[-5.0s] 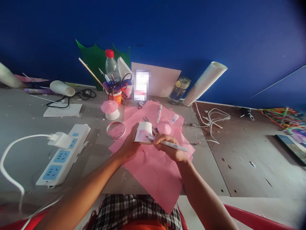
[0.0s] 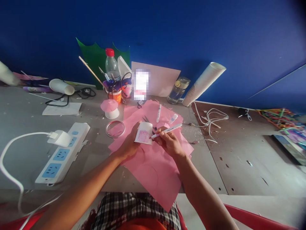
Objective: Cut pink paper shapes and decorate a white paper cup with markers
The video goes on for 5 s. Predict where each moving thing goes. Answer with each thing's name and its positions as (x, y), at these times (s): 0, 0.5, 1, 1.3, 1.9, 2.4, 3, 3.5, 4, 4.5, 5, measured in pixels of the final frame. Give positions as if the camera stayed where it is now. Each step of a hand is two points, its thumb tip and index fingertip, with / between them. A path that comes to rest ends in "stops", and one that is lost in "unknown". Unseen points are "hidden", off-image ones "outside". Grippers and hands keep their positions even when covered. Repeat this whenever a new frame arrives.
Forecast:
right hand: (162, 131)/(157, 133) (163, 129)/(158, 131) (164, 128)/(159, 130) (164, 128)/(159, 130) (163, 128)/(158, 131) (161, 129)/(157, 131) (162, 128)/(158, 130) (160, 128)/(157, 130) (170, 129)/(164, 130) (159, 133)/(155, 133) (164, 130)/(158, 131)

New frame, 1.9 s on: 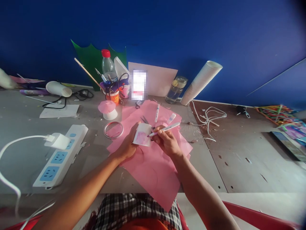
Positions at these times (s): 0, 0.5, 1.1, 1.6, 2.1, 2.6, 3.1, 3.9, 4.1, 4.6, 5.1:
white marker pen: (164, 130) (164, 130) (164, 130) (164, 129) (167, 132) (163, 135) (163, 134) (166, 137) (166, 139) (174, 134) (165, 138)
right hand: (160, 128)/(156, 131) (158, 129)/(155, 131) (159, 128)/(155, 130) (158, 128)/(155, 130) (167, 129)/(161, 130) (156, 133)/(153, 133) (161, 130)/(156, 131) (156, 137)/(154, 135) (155, 138)/(153, 138) (165, 133)/(163, 132) (154, 136)/(153, 137)

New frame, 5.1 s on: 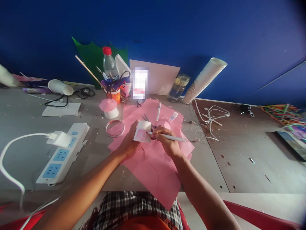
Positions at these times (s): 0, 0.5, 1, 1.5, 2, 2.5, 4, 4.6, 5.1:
white paper cup with pink drawing: (143, 132) (143, 132) (143, 132) (143, 132) (143, 132) (143, 131) (147, 133) (146, 134) (148, 139)
white marker pen: (167, 137) (168, 136) (168, 136) (168, 136) (167, 136) (173, 130) (162, 137) (165, 135) (161, 140)
left hand: (140, 137)/(141, 121) (144, 136)/(144, 122) (144, 136)/(143, 122) (144, 137)/(142, 122) (143, 137)/(143, 123) (141, 136)/(140, 120) (143, 138)/(142, 122) (147, 140)/(139, 120) (146, 142)/(140, 122)
right hand: (156, 135)/(154, 135) (157, 135)/(155, 136) (156, 134)/(155, 135) (157, 134)/(155, 136) (156, 135)/(155, 136) (168, 126)/(162, 121) (154, 136)/(157, 128) (149, 143)/(160, 123) (145, 160)/(154, 126)

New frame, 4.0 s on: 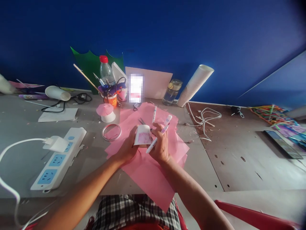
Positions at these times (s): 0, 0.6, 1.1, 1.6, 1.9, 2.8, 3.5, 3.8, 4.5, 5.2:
white paper cup with pink drawing: (143, 135) (142, 137) (143, 142) (149, 135) (148, 136) (146, 135) (140, 136) (137, 134) stops
white marker pen: (156, 139) (159, 137) (155, 141) (161, 137) (159, 138) (155, 139) (151, 141) (168, 137) (162, 143) (160, 144)
left hand: (139, 141)/(138, 125) (143, 143)/(135, 124) (143, 145)/(136, 126) (134, 143)/(138, 129) (134, 140)/(141, 131) (136, 134)/(138, 130) (141, 140)/(140, 127) (133, 133)/(133, 121) (136, 132)/(137, 122) (136, 133)/(135, 122)
right hand: (149, 138)/(151, 131) (145, 145)/(154, 125) (141, 161)/(149, 128) (145, 150)/(158, 124) (143, 151)/(155, 125) (142, 150)/(151, 126) (138, 154)/(148, 127) (165, 136)/(162, 122) (151, 141)/(149, 141) (149, 142)/(148, 142)

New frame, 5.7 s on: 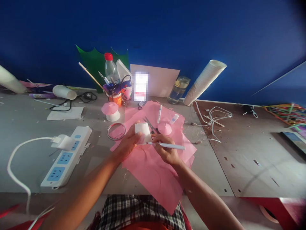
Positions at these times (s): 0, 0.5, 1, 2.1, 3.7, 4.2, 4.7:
white marker pen: (166, 146) (168, 144) (167, 142) (170, 140) (166, 146) (165, 147) (170, 144)
left hand: (141, 132)/(140, 121) (142, 132)/(141, 121) (141, 132)/(141, 121) (141, 132)/(140, 121) (139, 129)/(142, 132) unknown
right hand: (155, 143)/(154, 145) (156, 142)/(155, 143) (156, 141)/(155, 142) (159, 138)/(158, 139) (154, 144)/(152, 145) (153, 145)/(151, 146) (158, 141)/(157, 143)

